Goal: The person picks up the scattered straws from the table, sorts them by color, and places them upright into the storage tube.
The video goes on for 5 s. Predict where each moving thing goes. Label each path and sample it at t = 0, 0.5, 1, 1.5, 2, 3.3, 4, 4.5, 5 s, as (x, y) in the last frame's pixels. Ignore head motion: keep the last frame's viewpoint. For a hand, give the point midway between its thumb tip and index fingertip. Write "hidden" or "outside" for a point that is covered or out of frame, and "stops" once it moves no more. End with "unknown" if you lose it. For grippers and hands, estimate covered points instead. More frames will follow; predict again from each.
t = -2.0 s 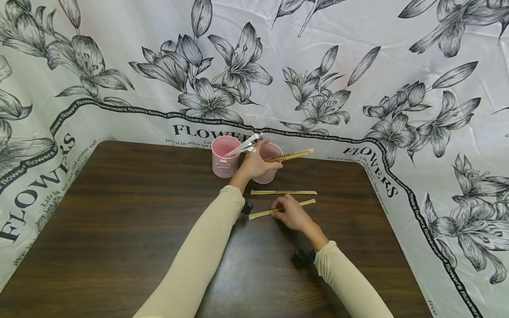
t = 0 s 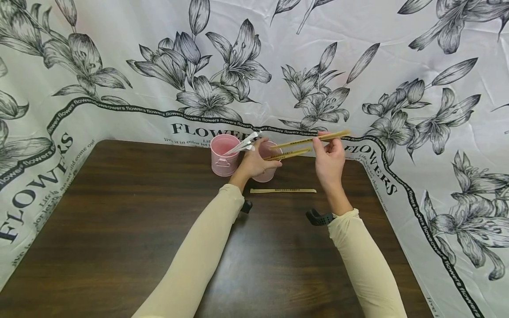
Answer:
straw in tan paper wrapper: (308, 140) (301, 144) (286, 156) stops
straw in tan paper wrapper: (284, 191) (284, 191) (284, 191) (284, 191) (284, 191) (292, 197) (310, 156) (310, 138) (299, 140)
right hand: (313, 135) (304, 137) (310, 139) (300, 165) (272, 190) (278, 198) (309, 149) (311, 132) (298, 135)

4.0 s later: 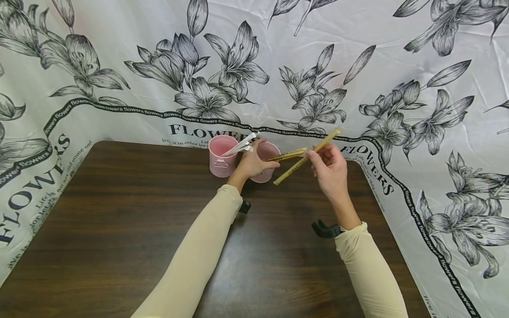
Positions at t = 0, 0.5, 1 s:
straw in tan paper wrapper: (308, 156) (308, 138) (297, 141)
right hand: (306, 150) (309, 132) (296, 135)

